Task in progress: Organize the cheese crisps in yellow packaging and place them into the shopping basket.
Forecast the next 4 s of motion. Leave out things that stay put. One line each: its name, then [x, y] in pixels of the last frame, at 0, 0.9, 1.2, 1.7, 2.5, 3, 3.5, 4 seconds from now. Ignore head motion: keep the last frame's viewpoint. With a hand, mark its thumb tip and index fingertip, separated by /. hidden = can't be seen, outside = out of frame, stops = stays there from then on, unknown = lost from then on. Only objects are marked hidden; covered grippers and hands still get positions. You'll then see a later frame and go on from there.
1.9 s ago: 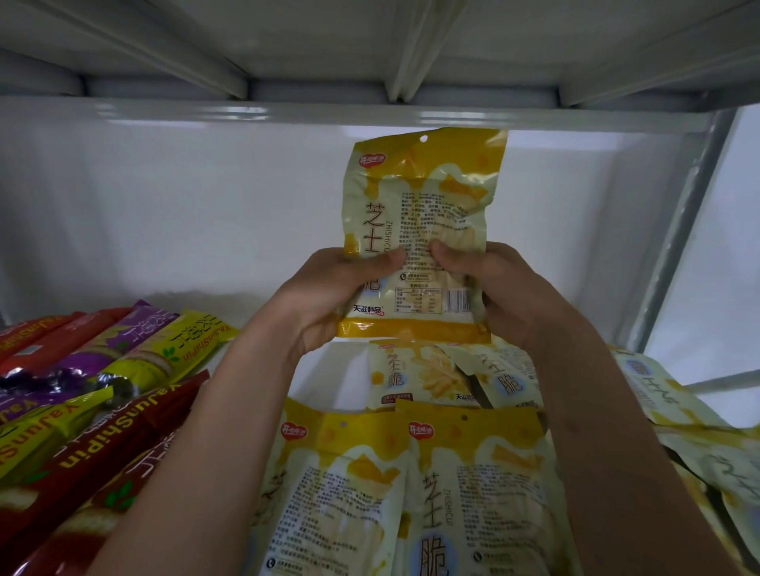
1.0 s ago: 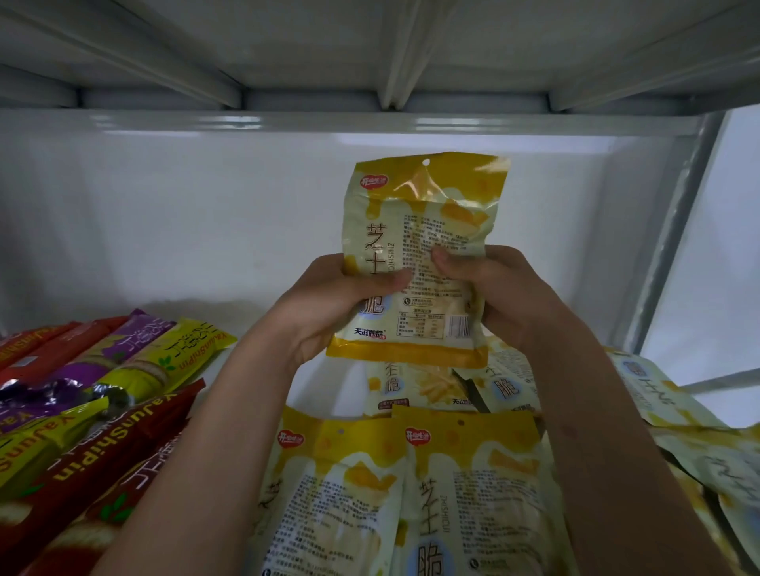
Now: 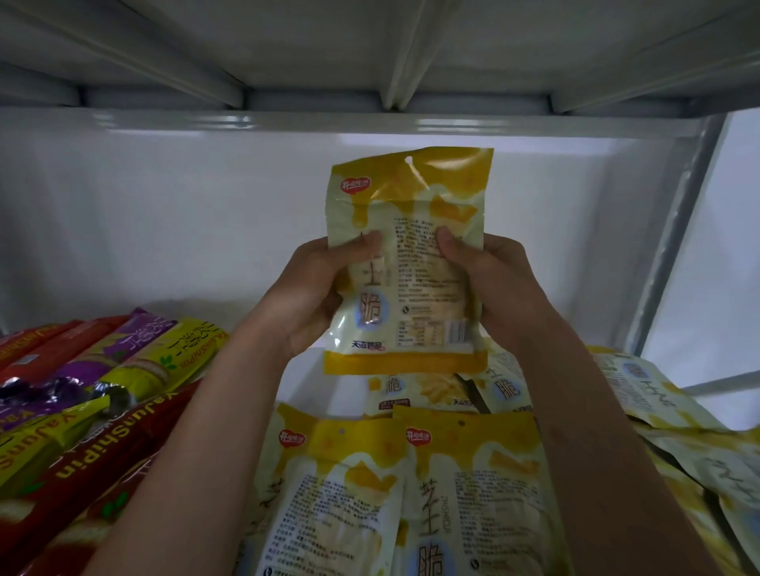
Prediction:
yellow cheese crisps bag: [407, 261] [400, 276] [397, 274] [404, 251] [405, 247] [407, 239] [403, 232] [402, 232]
left hand: [381, 246]/[391, 247] [368, 248]/[376, 219] [364, 245]/[370, 214] [389, 253]/[394, 258] [398, 275]/[397, 260] [391, 275]/[390, 257] [390, 280]/[393, 273] [385, 265]/[389, 265]
right hand: [439, 233]/[426, 246] [446, 237]/[426, 231] [453, 238]/[428, 235] [429, 258]/[419, 252] [417, 277]/[409, 266] [415, 264]/[409, 269] [421, 269]/[412, 265] [421, 286]/[411, 275]

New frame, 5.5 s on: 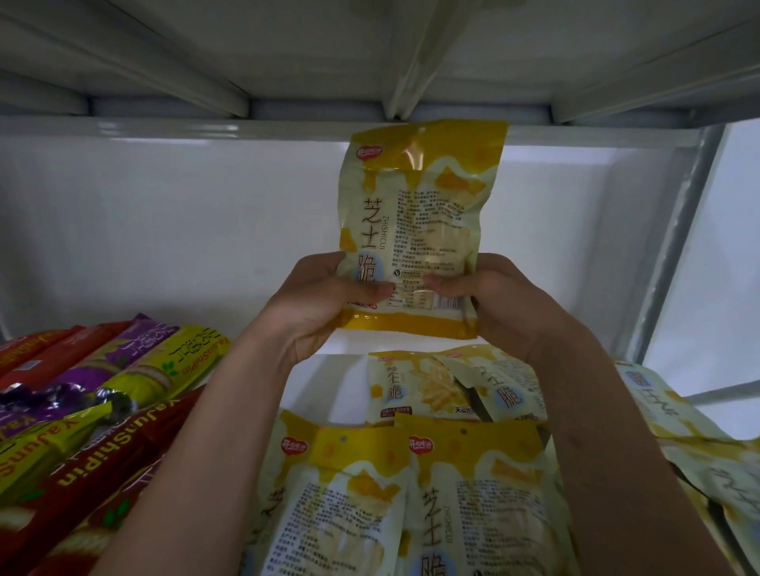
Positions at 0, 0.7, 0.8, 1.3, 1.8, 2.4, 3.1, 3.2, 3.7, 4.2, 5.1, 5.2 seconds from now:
yellow cheese crisps bag: [414, 230] [405, 233] [400, 239] [399, 247] [411, 264] [396, 273] [338, 363] [333, 373] [316, 378] stops
yellow cheese crisps bag: [419, 387] [419, 387] [419, 387] [419, 387] [419, 387] [419, 387] [419, 387] [419, 387] [419, 387] [431, 388] [384, 290] [398, 259]
left hand: [391, 297]/[391, 269] [393, 278]/[391, 266] [393, 271]/[396, 268] [389, 270]/[393, 261] [393, 271]/[401, 265] [381, 272]/[386, 264] [326, 344]/[281, 337] [323, 359]/[280, 349] [415, 360]/[393, 354] [400, 374]/[369, 382] [346, 306]/[338, 301] [352, 289]/[351, 282]
right hand: [427, 283]/[413, 266] [435, 268]/[426, 259] [435, 272]/[428, 263] [430, 268]/[420, 260] [427, 264]/[420, 256] [437, 246]/[423, 245] [349, 358]/[375, 358] [356, 353]/[384, 364] [428, 357]/[461, 369] [436, 367]/[469, 380] [425, 309]/[436, 322] [422, 298]/[417, 306]

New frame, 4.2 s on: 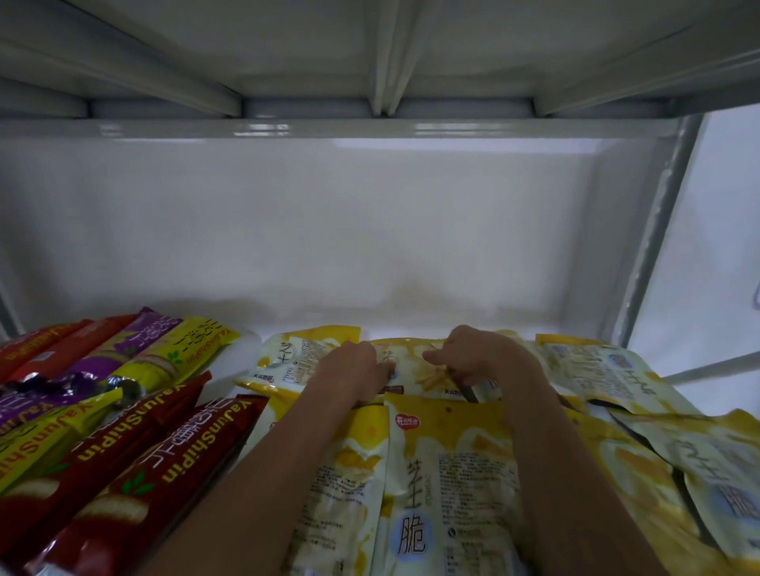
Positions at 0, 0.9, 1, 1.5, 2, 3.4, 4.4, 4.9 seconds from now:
yellow cheese crisps bag: [410, 368] [359, 279] [366, 252] [372, 221] [372, 223] [360, 222] [368, 234] [383, 237]
left hand: [391, 359]/[363, 367] [337, 296]/[331, 292] [342, 280]/[341, 273] [357, 265]/[375, 272] [368, 264]/[378, 272] [373, 264]/[379, 261] [371, 256]/[376, 249] [380, 261]/[386, 251]
right hand: [424, 352]/[455, 364] [412, 298]/[424, 310] [407, 287]/[404, 295] [421, 264]/[420, 253] [424, 255]/[417, 249] [414, 266]/[406, 262] [409, 262]/[401, 252] [419, 252]/[410, 241]

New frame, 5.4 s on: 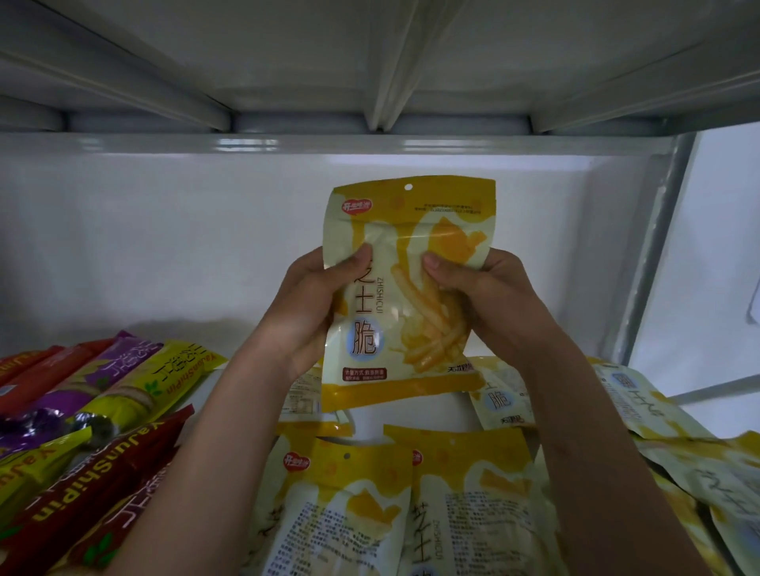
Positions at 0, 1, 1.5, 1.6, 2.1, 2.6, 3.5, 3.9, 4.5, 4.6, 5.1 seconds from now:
yellow cheese crisps bag: [404, 292] [399, 309] [395, 306] [399, 303] [393, 282] [394, 284] [389, 250] [389, 249] [397, 242] stops
left hand: [367, 255]/[381, 254] [361, 267]/[370, 240] [342, 235]/[365, 242] [354, 237]/[374, 245] [370, 262]/[377, 270] [382, 280]/[384, 277] [386, 290]/[381, 287] [391, 287]/[378, 285] [379, 292]/[379, 278] [382, 289]/[379, 275] [383, 304]/[382, 293]
right hand: [428, 261]/[422, 260] [445, 251]/[434, 237] [437, 247]/[420, 250] [440, 248]/[424, 253] [427, 260]/[417, 264] [417, 275]/[407, 274] [412, 281]/[410, 277] [407, 279]/[423, 289] [407, 288]/[403, 295] [410, 281]/[405, 281] [420, 279]/[408, 275]

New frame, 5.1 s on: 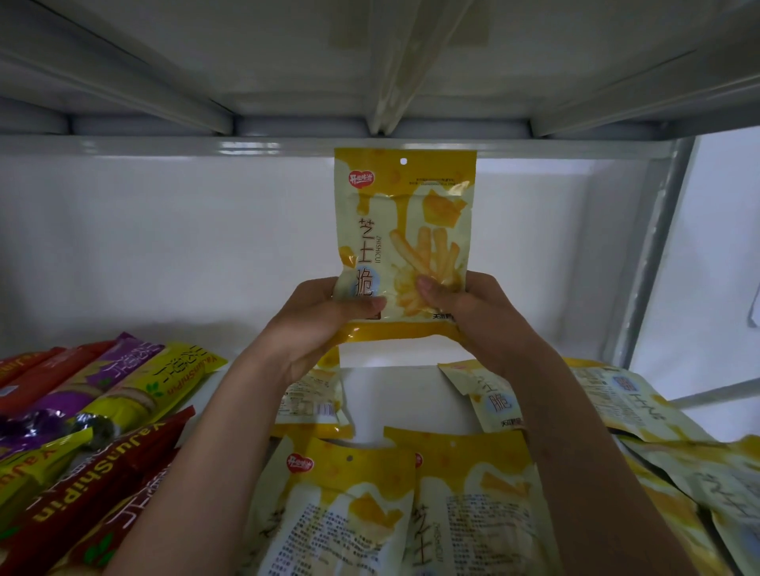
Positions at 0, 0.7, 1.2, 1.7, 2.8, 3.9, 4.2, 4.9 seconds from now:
yellow cheese crisps bag: [401, 246] [405, 265] [401, 254] [397, 259] [399, 258] [413, 248] [401, 246] [404, 248]
left hand: [384, 306]/[383, 295] [381, 291]/[384, 287] [372, 268]/[379, 282] [379, 273]/[390, 280] [391, 302]/[386, 285] [418, 294]/[382, 256] [403, 290]/[380, 257] [402, 301]/[413, 270]
right hand: [421, 280]/[409, 277] [415, 274]/[407, 278] [417, 269]/[403, 280] [420, 270]/[407, 277] [409, 287]/[402, 288] [415, 266]/[406, 285] [427, 267]/[401, 289] [412, 304]/[416, 284]

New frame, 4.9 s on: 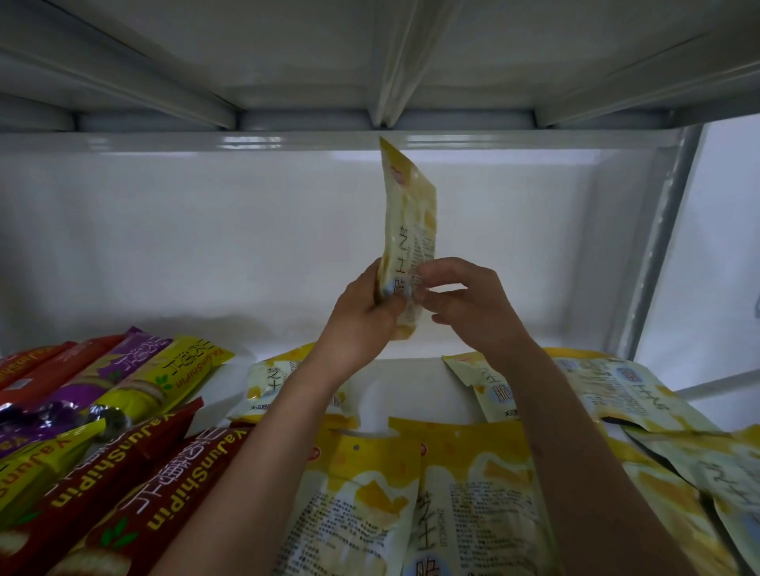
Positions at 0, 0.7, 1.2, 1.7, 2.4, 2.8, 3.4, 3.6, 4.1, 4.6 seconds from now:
yellow cheese crisps bag: [407, 240] [404, 253] [412, 252] [407, 262] [404, 263] [405, 262] [400, 262] [404, 264] [409, 268] [412, 274]
left hand: [406, 293]/[416, 262] [403, 291]/[401, 274] [389, 291]/[401, 280] [386, 297]/[394, 283] [397, 297]/[397, 286] [392, 287]/[397, 283] [400, 278]/[395, 269] [397, 280]/[398, 277] [405, 282]/[402, 269] [397, 282]/[400, 278]
right hand: [415, 296]/[420, 276] [418, 276]/[418, 276] [440, 277]/[427, 277] [432, 294]/[419, 285] [437, 273]/[419, 293] [432, 276]/[417, 284] [424, 279]/[413, 274] [421, 280]/[413, 267] [429, 263]/[419, 274] [430, 274]/[420, 266]

